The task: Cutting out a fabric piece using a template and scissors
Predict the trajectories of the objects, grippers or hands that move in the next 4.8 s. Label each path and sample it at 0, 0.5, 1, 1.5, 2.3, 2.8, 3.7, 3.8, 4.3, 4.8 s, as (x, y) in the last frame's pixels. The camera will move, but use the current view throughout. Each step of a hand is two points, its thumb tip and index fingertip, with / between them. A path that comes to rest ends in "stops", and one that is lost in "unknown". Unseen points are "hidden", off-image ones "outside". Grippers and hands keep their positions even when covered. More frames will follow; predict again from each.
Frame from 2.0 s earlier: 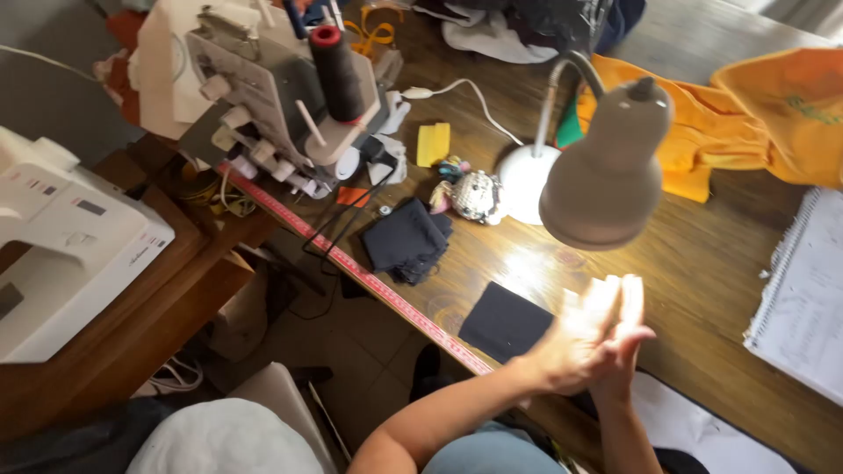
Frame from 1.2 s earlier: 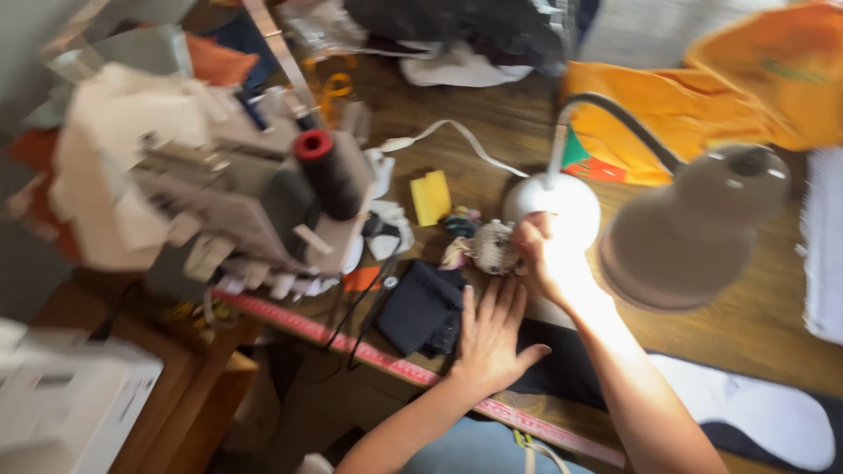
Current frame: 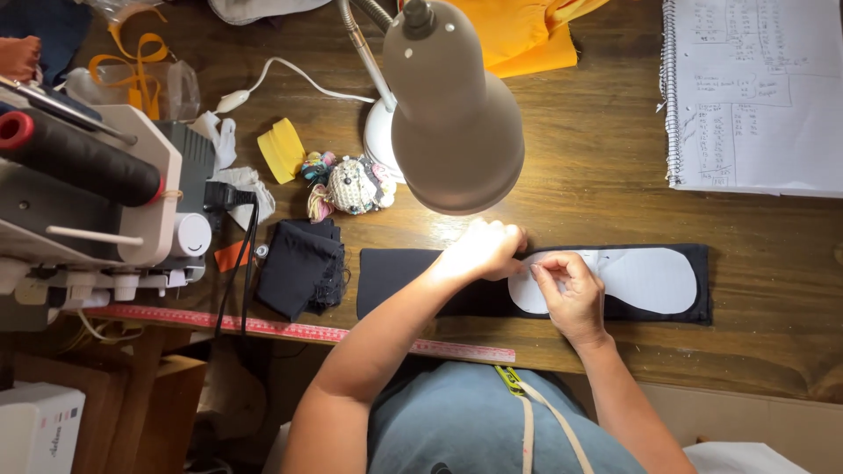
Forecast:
black fabric strip: (507, 292) (511, 289) (510, 295) (512, 296) (516, 293) (488, 275) stops
left hand: (526, 274)/(519, 253) (518, 277)/(507, 266) (520, 283)/(505, 275) (516, 290)/(505, 279) (515, 284)/(502, 276) (493, 271)/(485, 248) (559, 303)/(570, 258) (578, 305)/(599, 268) (583, 319)/(612, 285) (574, 319)/(612, 286)
right hand: (539, 265)/(546, 265) (533, 274)/(542, 280) (531, 273)/(538, 281) (529, 260)/(540, 253) (525, 261)/(526, 259) (506, 319)/(515, 303) (606, 308)/(664, 271) (606, 309)/(664, 273) (458, 235)/(463, 219) (362, 195)/(360, 169)

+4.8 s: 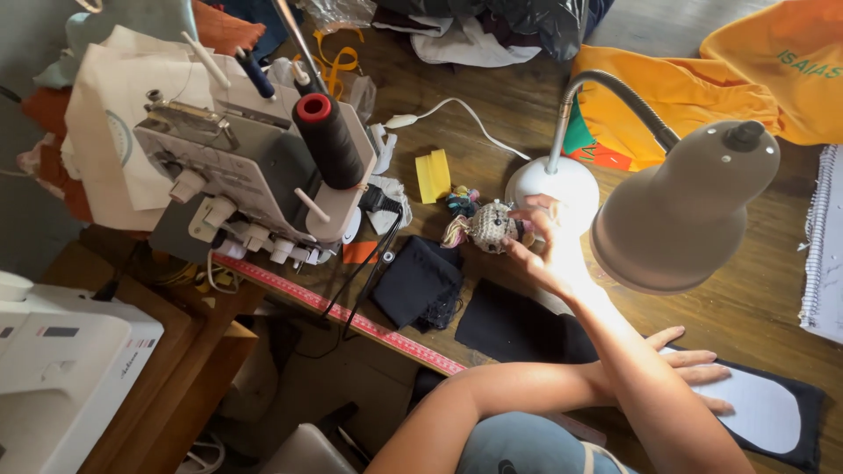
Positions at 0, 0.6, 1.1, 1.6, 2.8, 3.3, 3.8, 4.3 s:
black fabric strip: (580, 345) (580, 345) (580, 345) (580, 345) (585, 380) stops
left hand: (675, 428)/(733, 409) (684, 425)/(728, 408) (691, 426)/(734, 413) (689, 415)/(716, 404) (790, 421)/(783, 406) (782, 418)/(775, 409) stops
right hand: (506, 239)/(512, 216) (496, 234)/(505, 211) (527, 216)/(528, 205) (801, 419)/(804, 421) (807, 450)/(808, 451) (808, 448)/(811, 456) (796, 442)/(797, 447) (792, 441)/(798, 446)

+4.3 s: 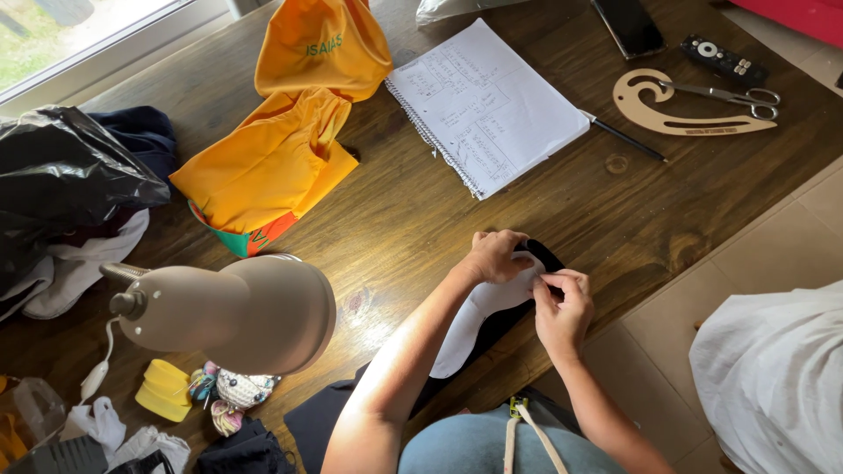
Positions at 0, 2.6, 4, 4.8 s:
black fabric strip: (432, 381) (414, 318) (415, 344) (415, 344)
white paper template: (482, 302) (476, 274) (465, 303) (465, 303)
left hand: (531, 264)/(529, 256) (508, 231)/(518, 212) (470, 382)/(449, 346) (481, 323)/(459, 288)
right hand: (539, 277)/(543, 278) (528, 252)/(523, 226) (504, 329)/(489, 297) (473, 308)/(468, 267)

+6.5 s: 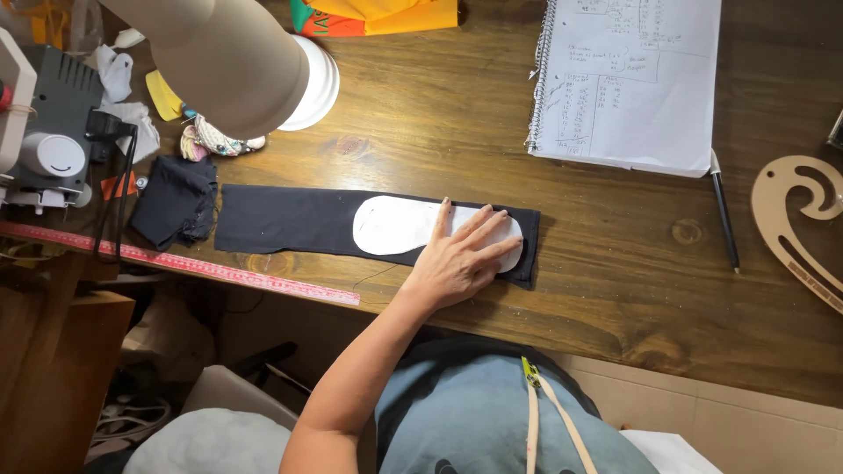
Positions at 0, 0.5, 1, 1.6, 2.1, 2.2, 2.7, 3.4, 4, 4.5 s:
metal scissors: hidden (552, 391) (482, 349) (484, 331) (494, 331) (494, 331) (502, 317) (510, 309) (518, 312) (525, 296)
left hand: (496, 267)/(520, 239) (493, 260)/(514, 234) (481, 262)/(505, 236) (479, 261)/(500, 230) (480, 260)/(498, 227) (480, 261)/(497, 226) (479, 260)/(495, 221) stops

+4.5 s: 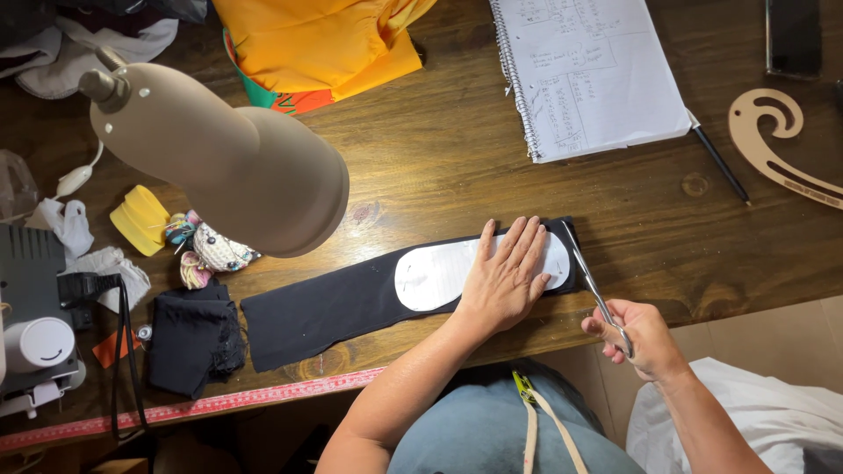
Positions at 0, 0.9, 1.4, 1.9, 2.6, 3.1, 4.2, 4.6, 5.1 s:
metal scissors: (597, 292) (604, 267) (609, 258) (606, 241) (606, 226) (604, 218) (594, 211) (591, 206) (590, 202)
left hand: (549, 277)/(544, 230) (577, 299)/(546, 239) (575, 295)/(540, 237) (577, 296)/(538, 238) (579, 296)/(538, 238) (589, 294)/(550, 247) stops
right hand: (581, 318)/(593, 326) (607, 292)/(616, 298) (617, 292)/(633, 291) (623, 272)/(633, 269) (627, 258)/(640, 243) (625, 245)/(640, 234) (626, 240)/(633, 220) (623, 234)/(634, 211) (619, 229)/(627, 210)

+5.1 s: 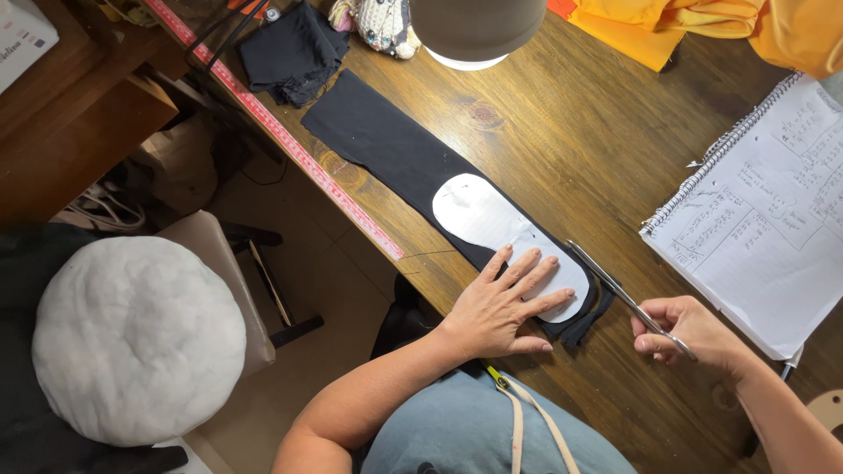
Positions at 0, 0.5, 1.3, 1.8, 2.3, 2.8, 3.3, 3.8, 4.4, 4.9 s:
black fabric strip: (450, 204) (450, 204) (435, 211) (434, 210) (434, 211) (434, 211) (432, 212) (432, 212) (432, 215) (432, 221)
white paper template: (511, 245) (511, 245) (475, 272) (473, 272) (472, 272) (472, 271) (470, 271) (470, 274) (470, 279) (468, 284)
metal scissors: (632, 304) (633, 299) (598, 364) (586, 368) (583, 361) (578, 352) (555, 349) (552, 352) (545, 337) (542, 331)
left hand: (552, 351)/(572, 293) (550, 334)/(567, 286) (474, 328)/(502, 320) (469, 324)/(506, 320) (467, 322)/(505, 321) (466, 323)/(505, 321) (465, 324)/(505, 322) (463, 328)/(504, 326) (463, 333)/(505, 332) (470, 343)/(505, 338)
right hand: (627, 344)/(649, 342) (627, 341)/(655, 338) (658, 393)/(609, 417) (643, 391)/(594, 419) (640, 384)/(591, 412) (629, 368)/(585, 399) (597, 366)/(557, 387) (590, 379)/(557, 393) (587, 356)/(547, 374) (592, 343)/(544, 372)

